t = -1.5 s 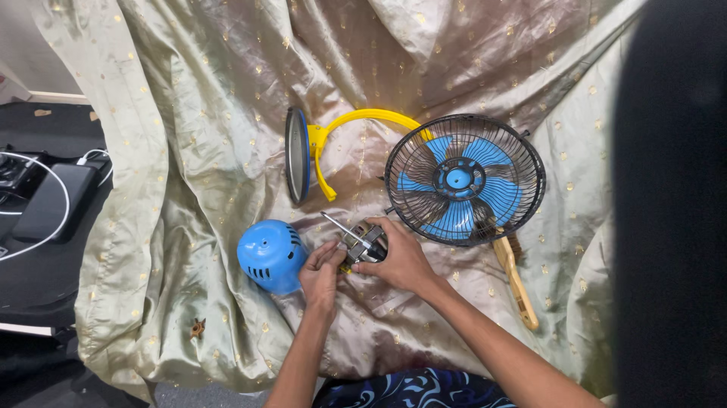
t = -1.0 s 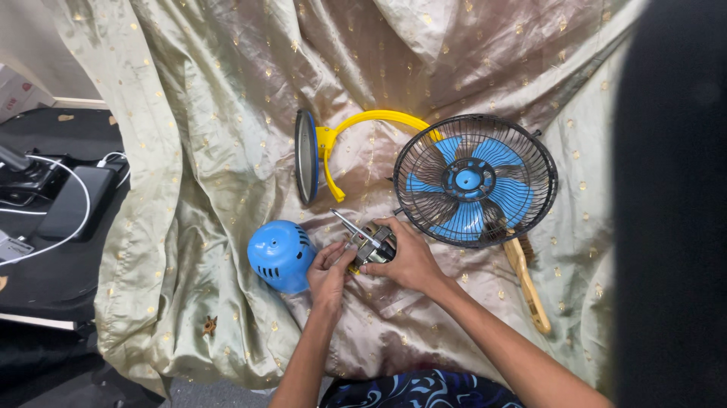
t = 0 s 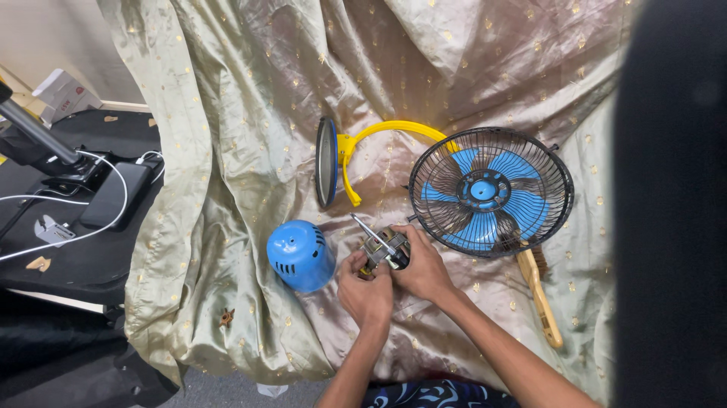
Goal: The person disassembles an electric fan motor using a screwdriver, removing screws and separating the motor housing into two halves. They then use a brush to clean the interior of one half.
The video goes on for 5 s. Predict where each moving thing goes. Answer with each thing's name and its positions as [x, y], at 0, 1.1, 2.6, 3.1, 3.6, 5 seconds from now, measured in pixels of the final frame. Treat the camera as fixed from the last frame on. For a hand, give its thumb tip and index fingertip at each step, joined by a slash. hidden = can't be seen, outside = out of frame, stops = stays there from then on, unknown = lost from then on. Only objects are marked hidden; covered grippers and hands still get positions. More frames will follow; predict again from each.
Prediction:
black-handled screwdriver: [390, 249] [431, 261] [421, 260] [424, 258] [419, 263] [418, 264]
left hand: [381, 263]/[360, 254] [390, 246]/[370, 232] [379, 241]/[365, 229] [378, 240]/[366, 229] [379, 239]/[364, 227] [386, 241]/[371, 229]
right hand: [384, 266]/[395, 229] [407, 259]/[413, 252] [402, 263]/[410, 243] [403, 261]/[406, 260] [398, 267]/[409, 241] [400, 269]/[411, 241]

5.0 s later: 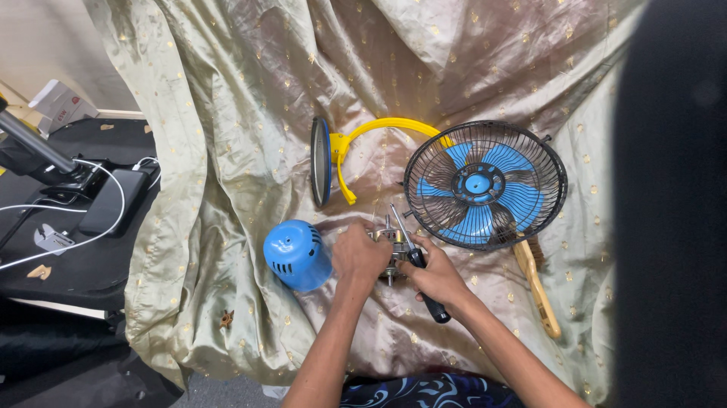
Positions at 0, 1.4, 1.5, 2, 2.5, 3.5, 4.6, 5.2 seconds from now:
left hand: [383, 239]/[368, 228] [373, 245]/[366, 228] [375, 242]/[367, 228] [374, 236]/[366, 220] [368, 236]/[361, 221] [378, 233]/[367, 220] [378, 241]/[369, 230] [367, 239]/[357, 229]

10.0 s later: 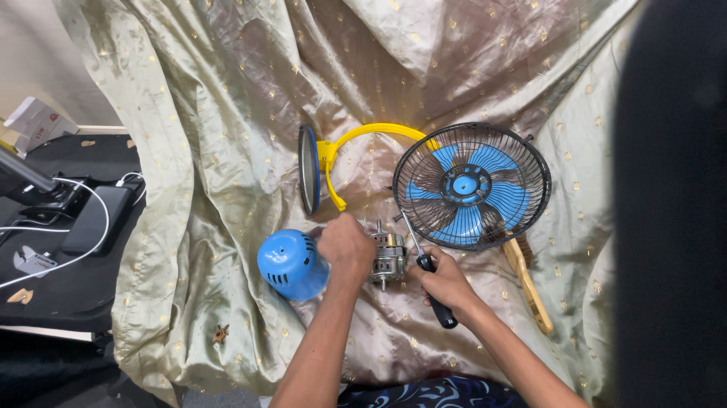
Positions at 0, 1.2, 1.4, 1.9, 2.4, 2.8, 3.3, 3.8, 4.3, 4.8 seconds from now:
black-handled screwdriver: [427, 265] [425, 266] [416, 264] [415, 244] [386, 216] [385, 216] [386, 222] [400, 220] [435, 260] [437, 261]
left hand: [362, 240]/[352, 232] [369, 237]/[350, 233] [368, 237]/[353, 231] [352, 234]/[344, 229] [370, 262]/[361, 249] [369, 262]/[358, 249] [371, 263]/[359, 255] [365, 261]/[351, 253] [353, 265]/[354, 258] [353, 270]/[353, 262]
right hand: [409, 269]/[413, 257] [406, 269]/[409, 255] [396, 268]/[401, 253] [385, 248]/[406, 240] [360, 240]/[384, 210] [364, 245]/[383, 207] [369, 242]/[377, 225] [373, 224]/[388, 220] [412, 260]/[421, 256] [416, 262]/[421, 257]

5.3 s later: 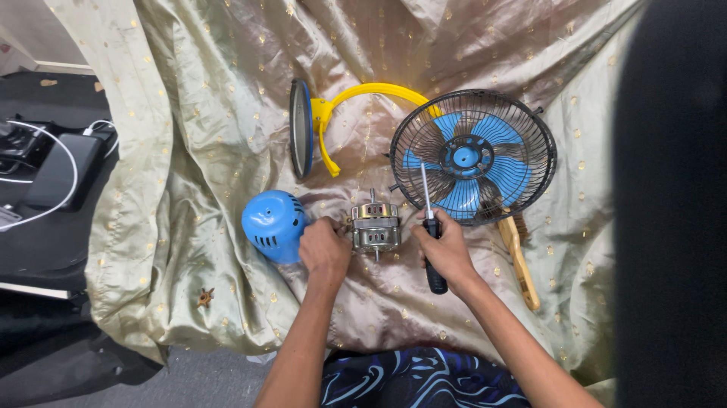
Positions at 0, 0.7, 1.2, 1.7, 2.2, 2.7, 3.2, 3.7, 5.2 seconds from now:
black-handled screwdriver: [432, 229] [316, 235] [234, 259] [243, 274] [434, 226] [427, 205] [418, 201] stops
metal fan motor: [375, 227] [375, 227] [375, 227] [375, 227] [371, 230] [386, 214] [382, 230] stops
left hand: [339, 229]/[337, 227] [276, 246]/[265, 233] [195, 272]/[183, 264] [198, 281]/[197, 266] [369, 256]/[357, 206] [402, 237]/[388, 205] [396, 235]/[385, 200] [394, 240]/[381, 212] [396, 236]/[382, 220]
right hand: [411, 225]/[415, 218] [282, 236]/[298, 230] [201, 263]/[222, 252] [223, 271]/[230, 266] [405, 212]/[423, 217] [398, 209]/[415, 210] [396, 217]/[402, 207] [401, 226]/[405, 217] [398, 214]/[403, 209]

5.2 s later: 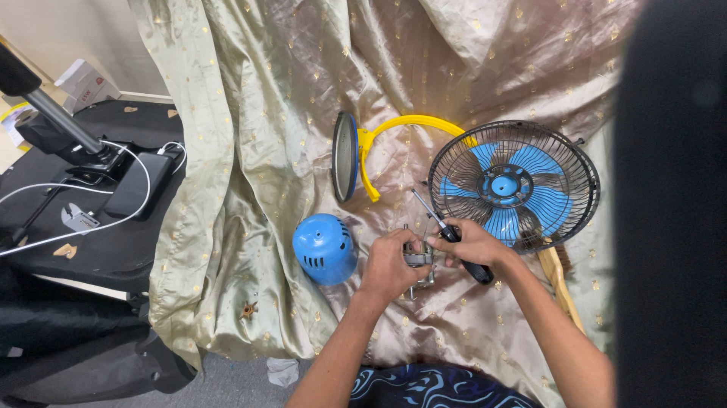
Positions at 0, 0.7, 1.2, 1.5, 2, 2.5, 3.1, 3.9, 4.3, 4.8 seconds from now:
black-handled screwdriver: [451, 237] [451, 237] [450, 238] [450, 238] [451, 237] [454, 241] [453, 243] [437, 242] [433, 239] [443, 234]
left hand: [428, 265]/[415, 249] [426, 265]/[412, 251] [426, 266]/[413, 251] [425, 265]/[412, 250] [425, 266]/[413, 252] [426, 265]/[413, 252] [426, 266]/[413, 255] [423, 245]/[408, 230] [407, 230]/[407, 228] [405, 228]/[403, 226]
right hand: [429, 244]/[433, 239] [429, 247]/[432, 238] [425, 246]/[433, 236] [424, 242]/[435, 235] [424, 242]/[434, 234] [427, 240]/[436, 240] [431, 237]/[435, 239] [428, 243]/[434, 220] [424, 238]/[427, 223] [429, 233]/[435, 228]

